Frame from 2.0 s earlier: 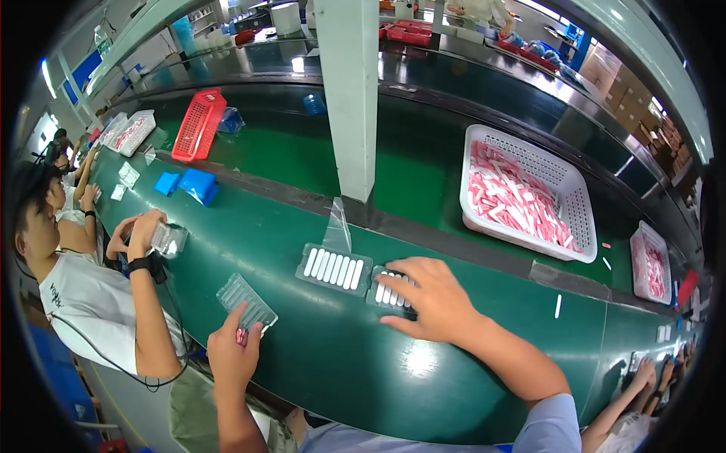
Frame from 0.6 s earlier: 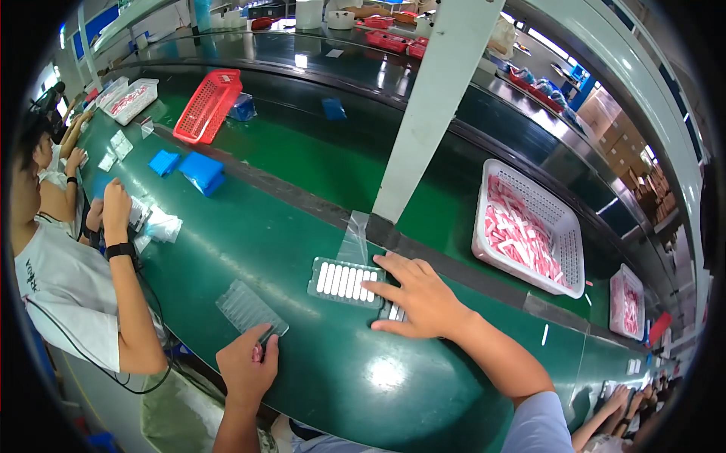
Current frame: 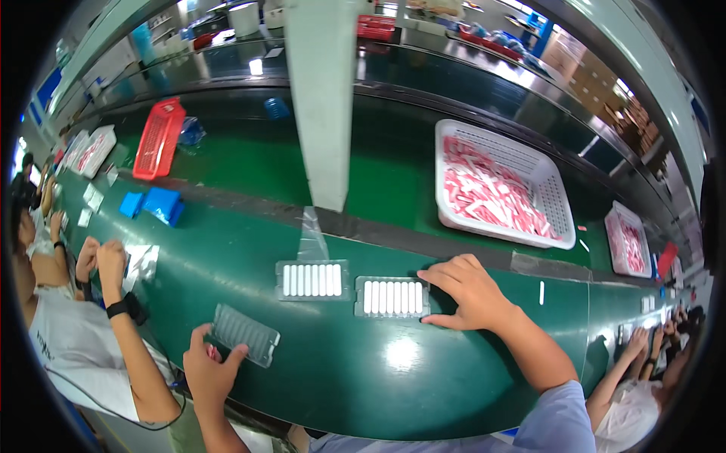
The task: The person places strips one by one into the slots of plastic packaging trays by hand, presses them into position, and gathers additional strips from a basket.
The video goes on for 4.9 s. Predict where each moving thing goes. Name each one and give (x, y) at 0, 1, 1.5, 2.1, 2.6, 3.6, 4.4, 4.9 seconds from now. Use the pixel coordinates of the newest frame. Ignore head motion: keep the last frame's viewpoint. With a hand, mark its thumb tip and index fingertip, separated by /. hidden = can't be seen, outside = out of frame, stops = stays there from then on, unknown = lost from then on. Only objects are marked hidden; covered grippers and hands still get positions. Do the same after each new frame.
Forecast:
clear plastic tray filled with strips: (392, 298) (308, 285) stops
clear slotted plastic tray: (246, 335) (433, 383) (440, 378) stops
bunch of pink and white strips: (213, 353) (356, 333) (382, 344) (389, 350) (383, 344) (387, 354) (385, 351) (398, 365)
pink and white strip: hidden hidden hidden (439, 328) (418, 377) (424, 374) stops
pink and white strip: hidden hidden hidden hidden hidden (431, 357) (430, 373) (445, 368)
left hand: (244, 350)/(213, 334) (372, 321)/(381, 313) (396, 333)/(410, 326) (410, 356)/(421, 344) (399, 350)/(410, 332) (411, 355)/(418, 350) (402, 359)/(415, 340) (416, 372)/(429, 365)
right hand: (432, 321)/(425, 274) (431, 408)/(432, 376) (436, 379)/(447, 349) (451, 326)/(456, 323) (422, 404)/(424, 386) (432, 372)/(431, 364) (430, 398)/(434, 384) (431, 360)/(431, 354)

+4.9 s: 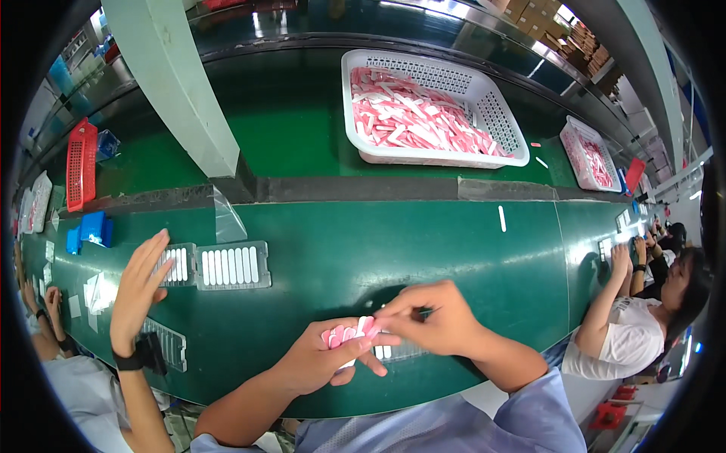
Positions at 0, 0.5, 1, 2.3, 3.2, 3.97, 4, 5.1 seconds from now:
bunch of pink and white strips: (349, 334) (354, 340) (361, 357) (358, 359) (358, 344) (353, 335) (354, 335) (345, 333)
pink and white strip: (373, 326) (394, 326) (391, 352) (395, 338) stops
left hand: (370, 338)/(386, 326) (377, 343)/(392, 339) (386, 372)/(396, 367) (390, 372)/(391, 370) (379, 356)/(394, 338) (366, 339)/(377, 341) (365, 334)/(376, 333) (364, 330)/(372, 329)
right hand: (384, 322)/(382, 314) (407, 330)/(406, 321) (403, 353)/(403, 346) (395, 358)/(392, 350) (391, 345)/(384, 325) (388, 344)/(389, 328) (387, 341)/(389, 322) (367, 359)/(376, 309)

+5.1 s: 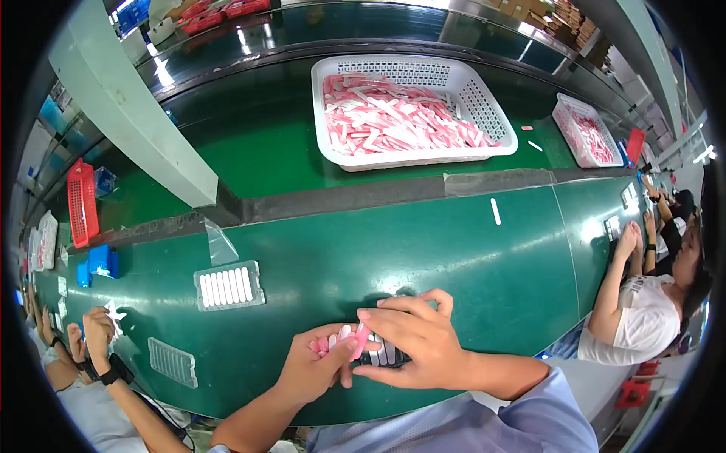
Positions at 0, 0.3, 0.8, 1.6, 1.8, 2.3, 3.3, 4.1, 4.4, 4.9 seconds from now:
bunch of pink and white strips: (340, 342) (342, 345) (340, 344) (351, 347) (353, 352) (342, 347) (345, 342) (375, 389) (385, 388) (380, 385)
pink and white strip: hidden hidden hidden hidden (372, 342) (385, 319) (411, 339) (412, 316) (411, 326) (400, 331)
left hand: (358, 338)/(367, 336) (355, 344)/(369, 342) (359, 342)/(369, 342) (364, 347)/(384, 350) (364, 351)/(386, 352) (357, 346)/(375, 347) (352, 341)/(367, 339) (374, 383)/(393, 366) (383, 379)/(395, 360) (377, 376)/(394, 357)
right hand: (361, 367)/(363, 318) (361, 356)/(363, 323) (366, 352)/(360, 320) (384, 333)/(376, 322) (378, 346)/(376, 337) (403, 314)/(404, 310) (419, 340)/(417, 340) (426, 311)/(427, 308) (423, 326)/(425, 324) (407, 334)/(404, 328)

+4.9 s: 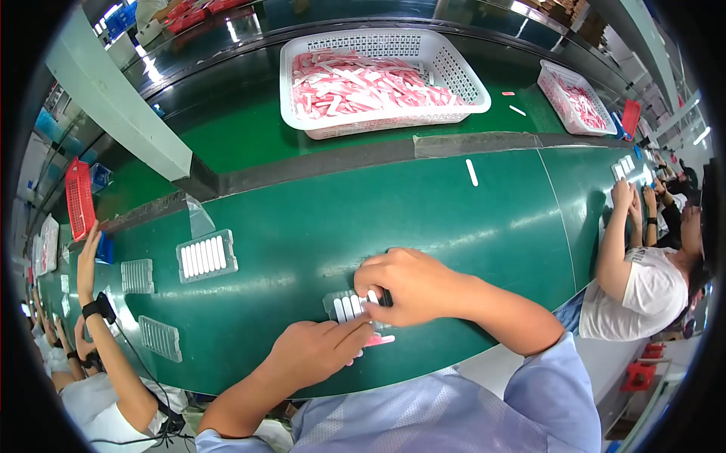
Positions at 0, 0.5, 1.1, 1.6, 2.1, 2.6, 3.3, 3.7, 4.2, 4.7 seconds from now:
bunch of pink and white strips: (354, 357) (345, 348) (305, 336) (297, 312) (297, 314) (302, 313) (303, 314) (306, 310) (323, 328) (315, 316)
pink and white strip: (380, 340) (380, 340) (380, 340) (374, 342) (388, 348) (399, 344) (410, 352) (383, 306) hidden hidden
pink and white strip: hidden hidden hidden hidden hidden hidden hidden hidden (340, 319) (395, 306)
left hand: (352, 348)/(367, 326) (348, 340)/(372, 324) (327, 324)/(343, 307) (313, 305)/(324, 296) (313, 305)/(323, 303) (314, 308)/(326, 303) (316, 310)/(326, 302) (318, 309)/(332, 304) (349, 332)/(362, 328) (333, 313)/(346, 310)
right hand: (379, 301)/(377, 295) (375, 305)/(358, 269) (396, 340)/(386, 311) (393, 350)/(399, 345) (400, 360)/(402, 341) (408, 361)/(411, 339) (422, 358)/(421, 344) (398, 334)/(395, 324) (357, 323)/(354, 304) (398, 307)/(389, 295)

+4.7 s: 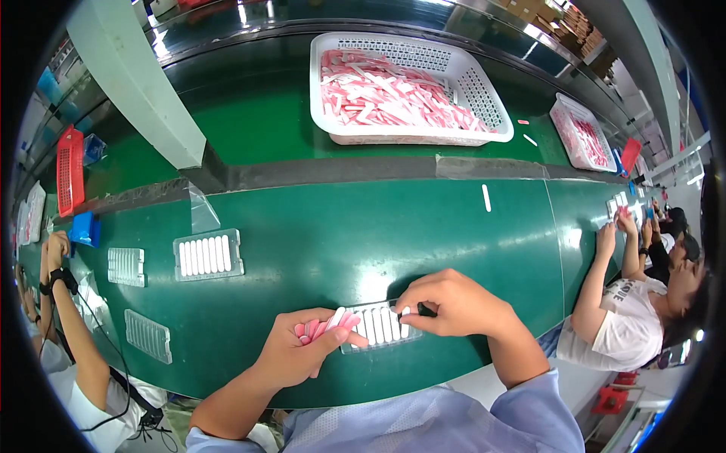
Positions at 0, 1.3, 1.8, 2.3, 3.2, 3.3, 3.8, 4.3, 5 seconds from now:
clear slotted plastic tray: (380, 325) (380, 325) (377, 280) (258, 247) (212, 251) stops
clear slotted plastic tray: (147, 336) (147, 336) (147, 336) (147, 336) (241, 354) (241, 351) (265, 321) (304, 268) (319, 294)
clear slotted plastic tray: (126, 266) (126, 266) (126, 266) (126, 266) (108, 300) (114, 315) (354, 297) (374, 265) (399, 260)
bunch of pink and white strips: (326, 328) (324, 330) (332, 325) (182, 328) (241, 357) (243, 359) (276, 326) (310, 279) (309, 314)
left hand: (347, 327)/(356, 323) (347, 332)/(356, 327) (356, 328)/(369, 321) (186, 323)/(191, 314) (241, 360)/(233, 347) (244, 360)/(237, 349) (275, 327)/(265, 321) (308, 285)/(302, 270) (303, 321)/(308, 306)
right hand: (407, 323)/(400, 310) (420, 320)/(406, 270) (417, 300)/(407, 251) (291, 267)/(281, 217) (132, 304)/(100, 267) (147, 321)/(109, 281) (381, 313)/(369, 260) (401, 299)/(377, 268) (407, 290)/(386, 246)

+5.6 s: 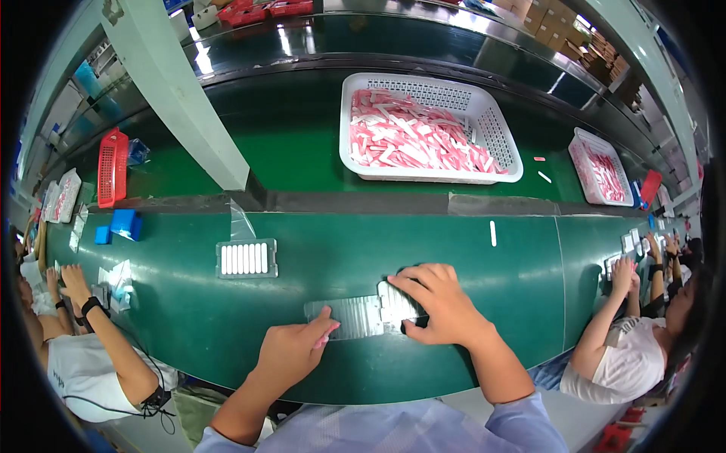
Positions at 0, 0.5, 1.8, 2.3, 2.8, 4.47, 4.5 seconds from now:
clear slotted plastic tray: (344, 318) (353, 306) (353, 295) stops
clear slotted plastic tray: (406, 302) (410, 267) stops
bunch of pink and white strips: (326, 335) (309, 312) (297, 328) (309, 337) (314, 339) (305, 335) (302, 333)
pink and white strip: hidden hidden hidden (340, 309) (355, 315) (353, 306) (353, 306)
left hand: (325, 338)/(332, 326) (322, 311)/(330, 306) (310, 329)/(325, 318) (324, 342)/(339, 332) (332, 346)/(341, 349) (326, 331)/(330, 340) (323, 330)/(325, 340)
right hand: (414, 320)/(394, 281) (378, 342)/(358, 311) (355, 303)/(340, 274) (349, 307)/(348, 308) (366, 316)/(364, 313) (374, 303)/(373, 302) (381, 296)/(381, 296)

